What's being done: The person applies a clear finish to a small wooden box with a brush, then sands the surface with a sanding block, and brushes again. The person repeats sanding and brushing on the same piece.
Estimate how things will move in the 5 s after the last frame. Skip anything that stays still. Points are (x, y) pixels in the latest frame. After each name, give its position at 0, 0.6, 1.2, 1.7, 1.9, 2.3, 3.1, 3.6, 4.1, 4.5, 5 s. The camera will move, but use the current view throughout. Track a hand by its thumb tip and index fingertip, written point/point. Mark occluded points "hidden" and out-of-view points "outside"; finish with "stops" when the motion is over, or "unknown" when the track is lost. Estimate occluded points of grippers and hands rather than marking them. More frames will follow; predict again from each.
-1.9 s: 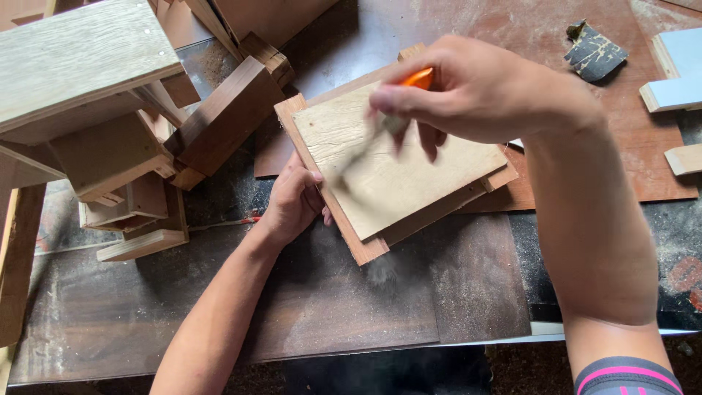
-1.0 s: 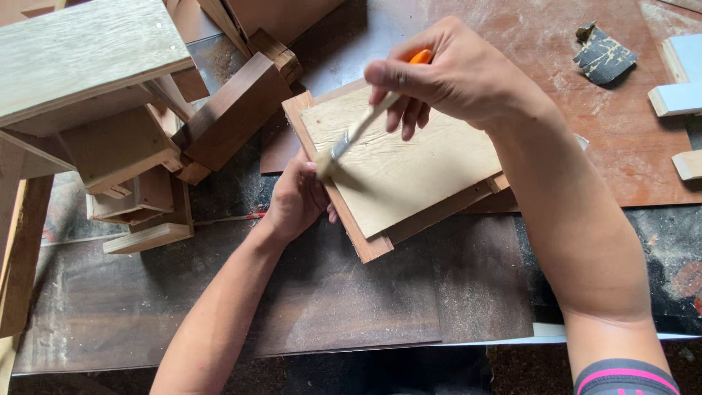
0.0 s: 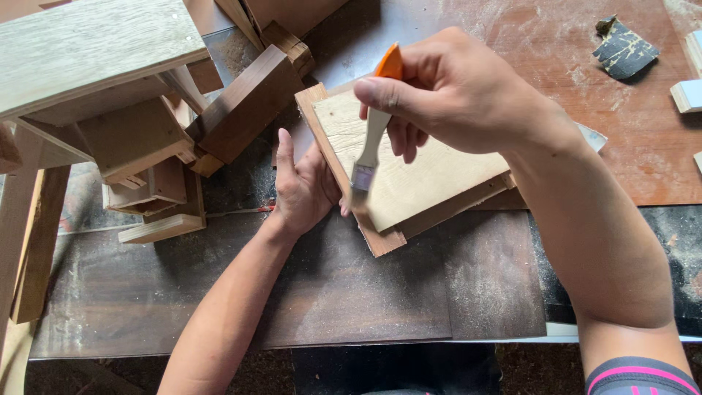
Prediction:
paintbrush with orange-tipped wooden handle: (375, 126) (358, 94) (360, 97) (373, 72) (374, 82) (407, 53) (454, 73) (498, 101) (510, 74) (467, 113) (453, 177)
left hand: (276, 133)/(352, 125) (279, 130)/(350, 119) (281, 130)/(351, 123) (282, 130)/(355, 128) (286, 130)/(357, 127) (287, 131)/(356, 132) (331, 142)/(354, 129) stops
right hand: (364, 94)/(362, 110) (352, 79)/(351, 108) (357, 58)/(355, 93) (386, 51)/(375, 77) (381, 61)/(368, 82) (403, 49)/(411, 82) (449, 38)/(460, 74) (492, 71)/(510, 92) (504, 88)/(513, 102) (476, 125)/(473, 132) (441, 150)/(437, 154)

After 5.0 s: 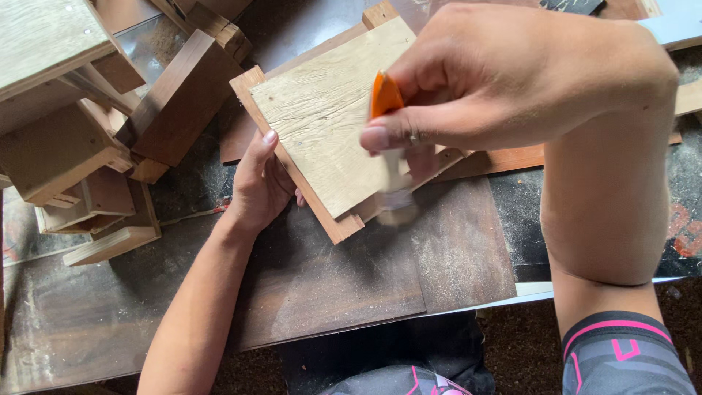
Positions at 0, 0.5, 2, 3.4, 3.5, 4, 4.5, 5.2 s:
paintbrush with orange-tipped wooden handle: (391, 154) (366, 181) (351, 89) (345, 92) (342, 122) (337, 86) (325, 64) (351, 87)
left hand: (271, 132)/(299, 115) (268, 126)/(311, 124) (235, 118)/(306, 113) (235, 122)/(304, 120) stops
right hand: (371, 125)/(372, 130) (343, 158)/(336, 160) (335, 103)/(356, 120) (331, 129)/(356, 137) (328, 133)/(350, 126) (302, 103)/(333, 94) (298, 97)/(334, 97) (323, 76)/(348, 98)

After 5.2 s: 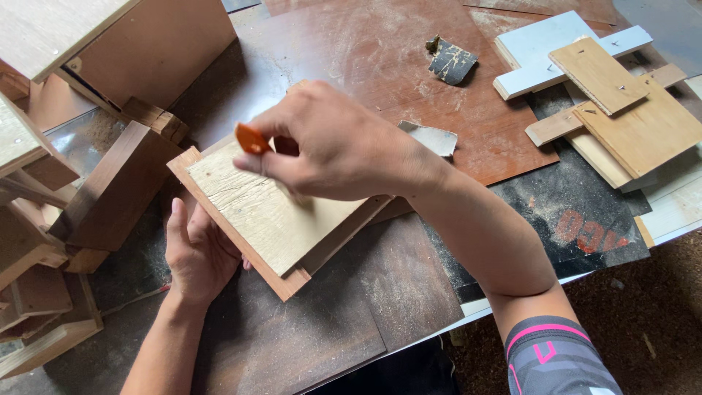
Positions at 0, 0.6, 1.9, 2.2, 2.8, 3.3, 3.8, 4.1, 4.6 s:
paintbrush with orange-tipped wooden handle: (269, 159) (264, 168) (245, 167) (252, 202) (253, 163) (303, 112) (353, 90) (336, 50) (350, 79)
right hand: (242, 154)/(269, 168) (222, 168)/(241, 171) (215, 188)/(241, 184) (217, 186)/(243, 191) (231, 154)/(259, 156) (276, 120)/(304, 118) (333, 57)/(348, 90) (331, 43)/(348, 84) (326, 40)/(337, 65)

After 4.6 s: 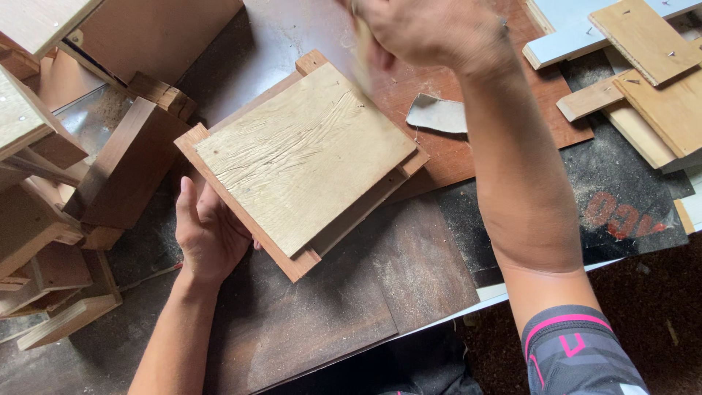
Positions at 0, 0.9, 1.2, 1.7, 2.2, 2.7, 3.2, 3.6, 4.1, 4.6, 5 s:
paintbrush with orange-tipped wooden handle: (363, 46) (347, 18) (336, 52) (247, 170) (221, 158) (227, 151) (234, 182) (269, 202) (280, 183) (266, 127) (287, 120)
left hand: (182, 180)/(256, 166) (182, 181)/(252, 162) (179, 178)/(249, 162) (177, 179)/(246, 158) (164, 180)/(252, 165) (145, 192)/(238, 155) (140, 191)/(240, 152) (144, 189)/(242, 154) (153, 189)/(240, 154) (156, 189)/(245, 158) (157, 191)/(244, 159)
right hand: (336, 0)/(348, 31) outside/(354, 27) (298, 23)/(324, 61) (242, 151)/(263, 165) (220, 152)/(234, 146) (213, 174)/(212, 162) (223, 182)/(230, 185) (237, 184)/(251, 190) (244, 163)/(260, 174) (264, 125)/(280, 134) (280, 114)/(294, 118)

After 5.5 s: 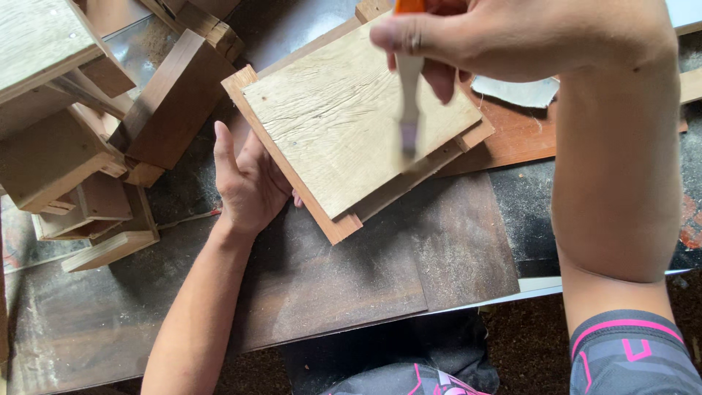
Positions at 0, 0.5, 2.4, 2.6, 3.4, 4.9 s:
paintbrush with orange-tipped wooden handle: (409, 68) (434, 20) (353, 128) (347, 75) (346, 78) (348, 66)
left hand: (212, 124)/(294, 104) (216, 125)/(294, 106) (219, 120)/(299, 104) (219, 122)/(299, 103) (225, 123)/(297, 109) (241, 123)/(303, 113)
right hand: (389, 24)/(397, 51) (445, 20)/(463, 34) (346, 107)/(352, 109) (350, 57)/(371, 53) (334, 28)/(348, 67) (329, 43)/(340, 51)

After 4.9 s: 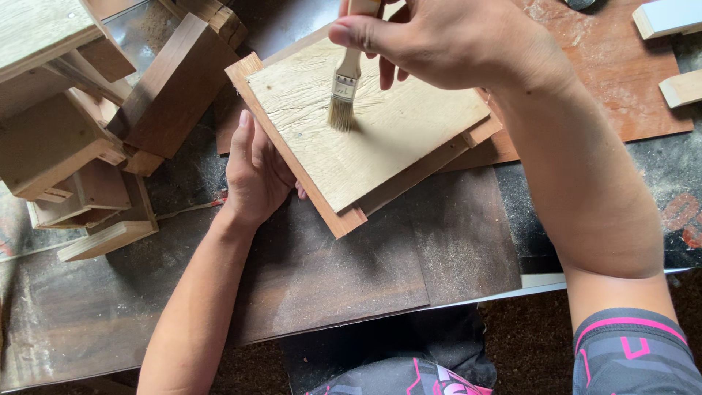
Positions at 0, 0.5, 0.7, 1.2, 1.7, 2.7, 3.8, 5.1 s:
paintbrush with orange-tipped wooden handle: (352, 55) (355, 15) (353, 22) (348, 39) (344, 62) (274, 68) (574, 19) outside
left hand: (241, 113)/(305, 104) (237, 112)/(300, 100) (234, 113)/(299, 98) (236, 113)/(303, 101) (240, 112)/(303, 103) (299, 126)/(310, 112) (292, 118)/(295, 91) (291, 118)/(293, 92)
right hand: (333, 30)/(344, 40) (344, 18)/(357, 14) unknown

